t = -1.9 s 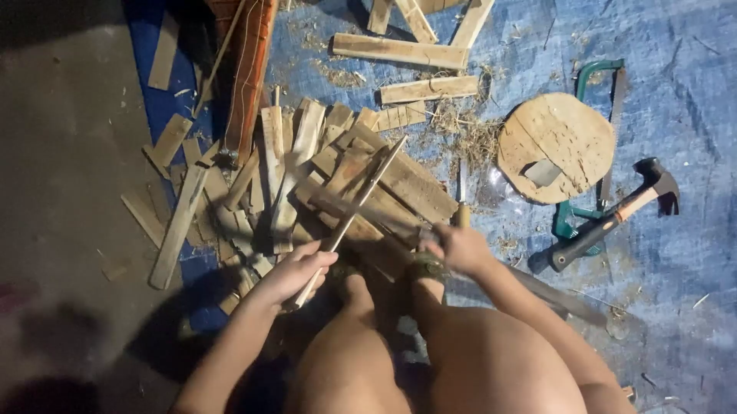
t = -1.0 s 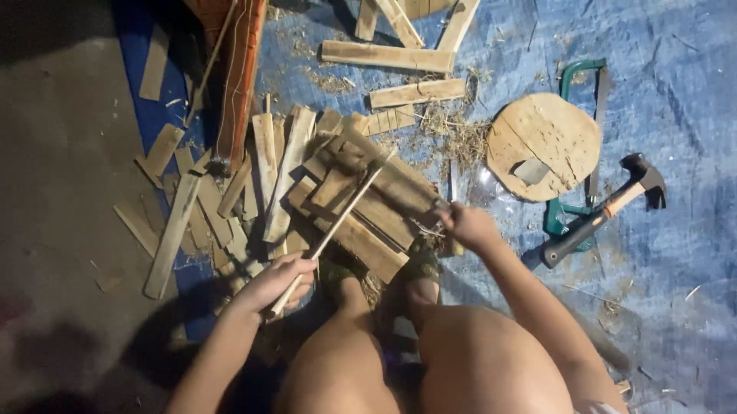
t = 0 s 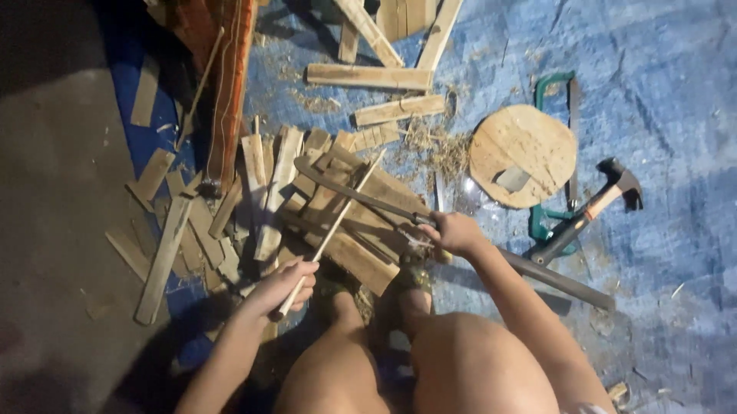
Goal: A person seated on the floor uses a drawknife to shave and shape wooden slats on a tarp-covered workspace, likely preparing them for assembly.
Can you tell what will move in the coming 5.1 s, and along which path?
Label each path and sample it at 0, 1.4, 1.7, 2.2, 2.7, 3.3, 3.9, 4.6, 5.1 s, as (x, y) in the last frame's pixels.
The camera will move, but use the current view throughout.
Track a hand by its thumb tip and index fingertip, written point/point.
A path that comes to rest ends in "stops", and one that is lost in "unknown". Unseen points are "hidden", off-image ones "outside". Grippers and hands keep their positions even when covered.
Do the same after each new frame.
long-handled hooked machete: (433, 223) (432, 245) (433, 247) (427, 246) (431, 240) (427, 252) (443, 211) (419, 250) (460, 231)
long split wooden slat: (333, 231) (335, 238) (339, 237) (342, 234) (334, 232) (342, 232) (331, 243) (332, 241) (333, 254)
left hand: (317, 266)/(320, 271) (311, 274)/(303, 285) (321, 268)/(312, 278) (325, 270)/(327, 274) (318, 259)/(329, 262) (325, 264)/(320, 274) (320, 270)/(324, 276) (311, 274)/(321, 277) (310, 295)/(308, 299)
right hand: (422, 226)/(433, 223) (424, 245)/(431, 244) (424, 252)/(441, 257) (420, 254)/(430, 247) (422, 246)/(433, 240) (420, 251)/(432, 247) (435, 216)/(450, 220) (414, 254)/(427, 253) (458, 235)/(471, 242)

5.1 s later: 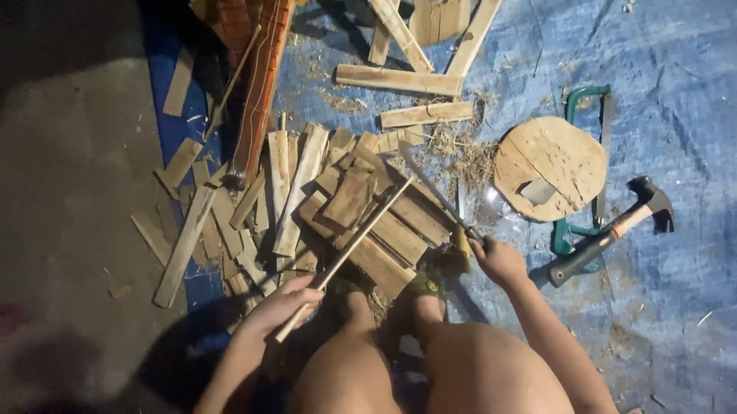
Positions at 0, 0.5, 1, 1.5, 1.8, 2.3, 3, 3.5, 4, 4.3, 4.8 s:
long-handled hooked machete: (474, 237) (456, 247) (441, 243) (436, 252) (436, 254) (438, 252) (458, 226) (449, 232) (470, 228) (474, 230) (455, 237)
long split wooden slat: (348, 253) (355, 234) (357, 225) (357, 229) (360, 226) (356, 222) (356, 223) (358, 227) (360, 231) stops
left hand: (323, 292)/(320, 296) (321, 294)/(312, 283) (332, 284)/(322, 283) (325, 281)/(319, 270) (325, 280)/(321, 267) (326, 278)/(320, 266) (322, 287)/(320, 286) (331, 285)/(325, 289) (330, 292)/(321, 292) (332, 292)/(321, 292) (323, 292)/(312, 287)
right hand: (472, 241)/(485, 249) (450, 252)/(458, 250) (431, 247)/(454, 248) (428, 259)/(442, 253) (433, 262)/(445, 254) (433, 260)/(446, 255) (450, 232)/(471, 235) (443, 239)/(461, 242) (464, 234)/(483, 246) (468, 234)/(485, 242) (448, 242)/(463, 243)

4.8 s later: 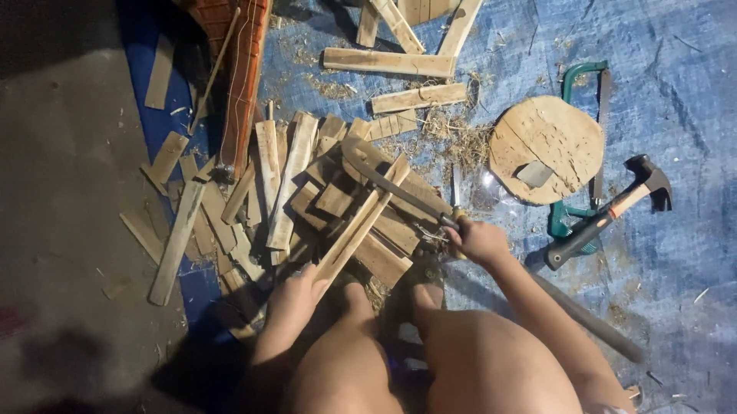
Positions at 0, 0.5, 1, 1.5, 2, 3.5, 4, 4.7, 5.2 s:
long-handled hooked machete: (455, 225) (495, 192) (460, 217) (475, 223) (471, 228) (469, 223) (475, 208) (465, 218) (472, 218)
left hand: (323, 285)/(312, 281) (323, 286)/(312, 281) (334, 283)/(324, 282) (322, 285)/(319, 273) (316, 288)/(317, 260) (321, 286)/(323, 261) (328, 279)/(330, 264) (330, 278)/(328, 276) (331, 278)/(322, 271)
right hand: (448, 231)/(464, 231) (487, 195)/(501, 204) (446, 222)/(467, 219) (473, 227)/(485, 232) (461, 234)/(482, 233) (457, 228)/(477, 229) (463, 214)/(483, 212) (450, 219)/(467, 216) (465, 222)/(478, 232)

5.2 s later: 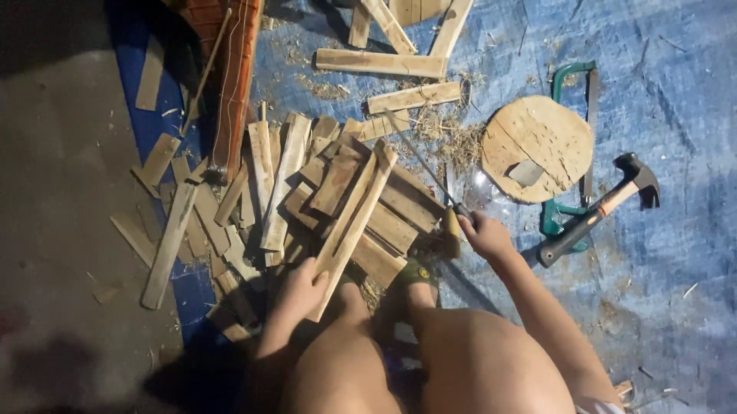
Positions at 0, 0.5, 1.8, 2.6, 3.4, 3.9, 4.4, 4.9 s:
long-handled hooked machete: (466, 215) (443, 235) (459, 234) (460, 229) (452, 236) (461, 218) (473, 203) (472, 210)
long split wooden slat: (351, 230) (371, 225) (378, 215) (382, 214) (379, 215) (376, 215) stops
left hand: (327, 277)/(318, 270) (358, 265)/(354, 273) (376, 246)/(363, 266) (383, 251)/(373, 262) (376, 253)/(367, 266) (373, 254)/(362, 267) (369, 258)/(349, 273) (367, 264)/(358, 271)
right hand: (460, 220)/(472, 229) (441, 241)/(449, 245) (451, 244)/(467, 234) (450, 237)/(464, 226) (443, 244)/(457, 235) (453, 226)/(469, 223) (463, 210)/(482, 213) (462, 211)/(477, 216)

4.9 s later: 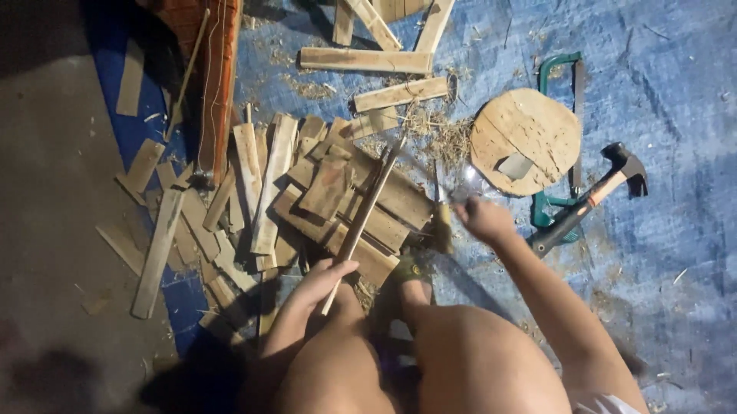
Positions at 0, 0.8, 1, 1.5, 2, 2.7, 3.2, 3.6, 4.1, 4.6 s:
long-handled hooked machete: (464, 207) (446, 241) (457, 221) (453, 230) (470, 213) (469, 215) (467, 223) (432, 247) (418, 249) (413, 256)
long split wooden slat: (364, 219) (369, 226) (367, 228) (368, 225) (367, 232) (269, 163) (257, 210) (297, 248) stops
left hand: (360, 265)/(352, 272) (373, 271)/(354, 268) (375, 272)/(355, 272) (372, 270)/(353, 267) (367, 275)/(347, 277) (297, 234)/(299, 234) (252, 199)/(260, 179) (308, 229)/(306, 223) (308, 235)/(299, 229) (310, 240)/(304, 237)
right hand: (454, 208)/(470, 213) (438, 250)/(452, 242) (451, 231)/(465, 228) (444, 236)/(459, 227) (462, 219)/(476, 218) (467, 222)/(473, 228) (467, 230)/(472, 234) (426, 253)/(431, 258) (415, 255)/(423, 250) (409, 264)/(417, 258)

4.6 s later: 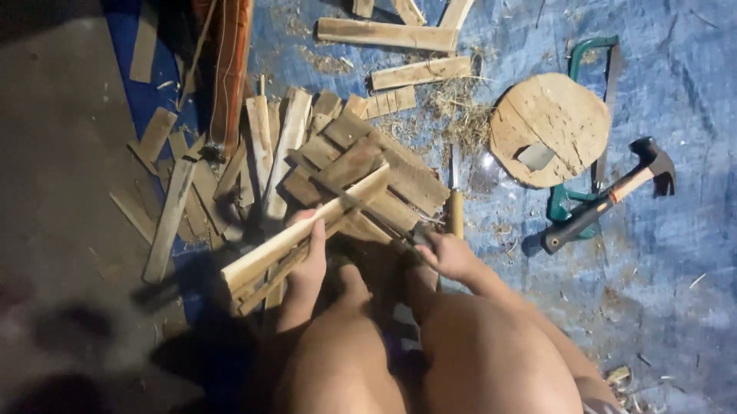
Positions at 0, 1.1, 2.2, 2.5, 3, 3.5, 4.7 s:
long-handled hooked machete: (424, 240) (425, 234) (475, 204) (489, 204) (479, 212) (485, 219) (462, 199)
long split wooden slat: (309, 232) (300, 241) (266, 236) (238, 242) (170, 261) (245, 233) (245, 233)
short reddish-stained wood piece: (350, 166) (350, 166) (350, 166) (350, 166) (350, 166) (350, 166) (397, 143)
left hand: (322, 220)/(316, 216) (303, 225)/(299, 220) (272, 219)/(267, 213) (239, 219)/(220, 211) (140, 277)/(151, 278) (260, 247)/(265, 245) (381, 173)/(368, 165)
right hand: (420, 248)/(428, 243) (423, 238)/(430, 232) (473, 211)/(471, 222) (482, 205)/(493, 213) (472, 215)/(485, 224) (472, 223)/(489, 222) (465, 200)/(459, 211)

